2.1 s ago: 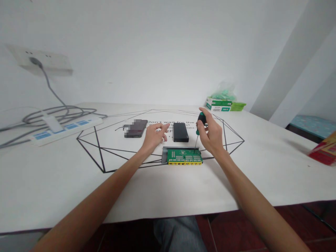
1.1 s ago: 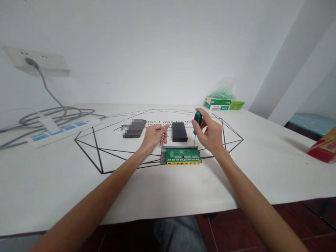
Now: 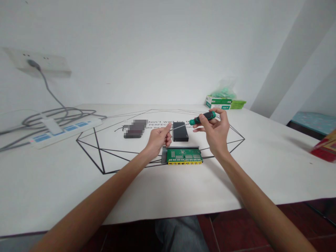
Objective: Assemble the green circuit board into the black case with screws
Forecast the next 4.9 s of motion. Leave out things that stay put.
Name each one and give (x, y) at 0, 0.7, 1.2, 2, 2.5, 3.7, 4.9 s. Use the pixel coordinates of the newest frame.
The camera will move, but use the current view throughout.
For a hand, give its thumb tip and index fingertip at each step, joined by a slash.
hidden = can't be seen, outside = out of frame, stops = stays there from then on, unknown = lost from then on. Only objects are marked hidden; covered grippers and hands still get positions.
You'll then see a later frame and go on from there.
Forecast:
green and black screwdriver: (195, 122) (194, 123) (193, 123) (198, 120) (179, 124) (177, 127) (174, 127)
left hand: (173, 123)/(167, 137) (173, 123)/(167, 137) (173, 123)/(167, 137) (169, 121)/(171, 135) (177, 135)/(179, 134) (174, 139)/(176, 141) (175, 144)/(174, 147)
right hand: (200, 114)/(210, 112) (198, 117)/(208, 113) (196, 117)/(207, 114) (204, 113)/(216, 105) (178, 115)/(182, 105) (173, 123)/(176, 110) (170, 127)/(172, 109)

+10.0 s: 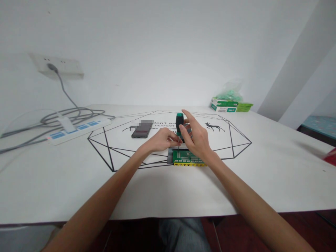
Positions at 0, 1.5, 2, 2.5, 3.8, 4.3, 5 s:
green and black screwdriver: (179, 130) (180, 128) (195, 118) (213, 143) (217, 144) (217, 144) hidden
green circuit board with yellow ports on black base plate: (187, 157) (187, 157) (187, 157) (192, 153) (222, 115) (215, 115) (194, 135)
black case cover: hidden hidden (186, 132) (186, 132) (185, 134) (176, 119) (180, 136)
left hand: (180, 145)/(180, 147) (179, 145)/(179, 150) (185, 152)/(186, 144) (192, 159)/(192, 150) (195, 134)/(191, 130) (179, 113)/(181, 119) (181, 130)/(190, 131)
right hand: (182, 127)/(181, 111) (182, 130)/(181, 110) (198, 118)/(204, 100) (207, 139)/(210, 132) (226, 109)/(225, 122) (221, 109)/(220, 122) (196, 127)/(200, 137)

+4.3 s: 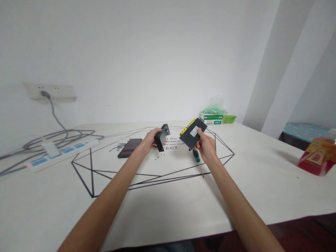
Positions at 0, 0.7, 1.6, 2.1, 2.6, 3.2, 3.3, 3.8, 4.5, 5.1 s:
green circuit board with yellow ports on black base plate: (193, 133) (176, 153) (177, 152) (178, 151) (176, 152) (175, 153) (175, 153) (175, 153) (175, 150) (175, 147)
black case cover: (162, 137) (165, 154) (169, 158) (169, 157) (169, 158) (168, 157) (168, 157) (169, 156) (172, 150) (172, 146)
left hand: (164, 132)/(166, 137) (164, 148)/(173, 148) (172, 150)/(175, 149) (168, 150)/(173, 149) (171, 151)/(174, 147) (172, 152)/(172, 145) (172, 151)/(172, 145) (172, 151)/(173, 145) (175, 153)/(170, 139) (177, 159)/(171, 137)
right hand: (197, 128)/(199, 139) (177, 145)/(181, 154) (178, 144)/(183, 153) (179, 143)/(183, 151) (177, 145)/(181, 154) (176, 146)/(182, 154) (176, 146)/(182, 154) (175, 147)/(180, 153) (175, 148)/(181, 158) (174, 147)/(178, 155)

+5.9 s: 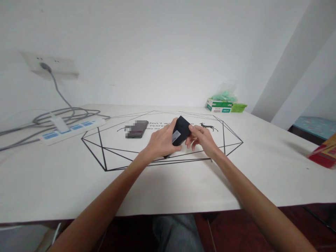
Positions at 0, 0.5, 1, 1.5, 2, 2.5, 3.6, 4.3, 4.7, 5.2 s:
green and black screwdriver: hidden (206, 145) (194, 129) (183, 135) (180, 136) (180, 136) (204, 124) (200, 125) stops
green circuit board with yellow ports on black base plate: (178, 134) (155, 149) (159, 155) (159, 155) (159, 155) (159, 155) (161, 156) (158, 149) stops
black case cover: (178, 134) (156, 154) (159, 160) (159, 160) (159, 160) (159, 160) (161, 160) (158, 153) stops
left hand: (180, 147)/(180, 121) (161, 158)/(168, 138) (165, 143)/(169, 136) (157, 142)/(167, 137) (158, 142)/(166, 136) (159, 141)/(166, 137) (178, 165)/(183, 142) (173, 151)/(178, 124) stops
right hand: (189, 126)/(190, 136) (200, 139)/(204, 139) (195, 125)/(201, 126) (183, 134)/(190, 131) (180, 136)/(187, 133) (179, 136)/(187, 133) (210, 116)/(214, 121) (205, 117)/(208, 123) stops

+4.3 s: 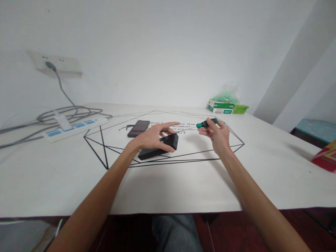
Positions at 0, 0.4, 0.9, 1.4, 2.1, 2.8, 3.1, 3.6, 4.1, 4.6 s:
tiny black screw: hidden hidden hidden hidden (187, 173) hidden hidden hidden (174, 132) (174, 131)
left hand: (174, 150)/(179, 124) (174, 149)/(179, 124) (174, 150)/(179, 123) (177, 148)/(179, 124) (178, 157)/(183, 135) (185, 171)/(186, 173) (186, 160)/(186, 164) (177, 138)/(175, 132) (174, 133)/(171, 129) (175, 131)/(171, 128)
right hand: (207, 118)/(209, 123) (206, 118)/(209, 123) (205, 118)/(209, 123) (202, 120)/(207, 122) (212, 117)/(214, 125) (213, 117)/(216, 125) (214, 117)/(216, 125) (209, 117)/(211, 126) (205, 119)/(206, 127) (204, 119)/(205, 127)

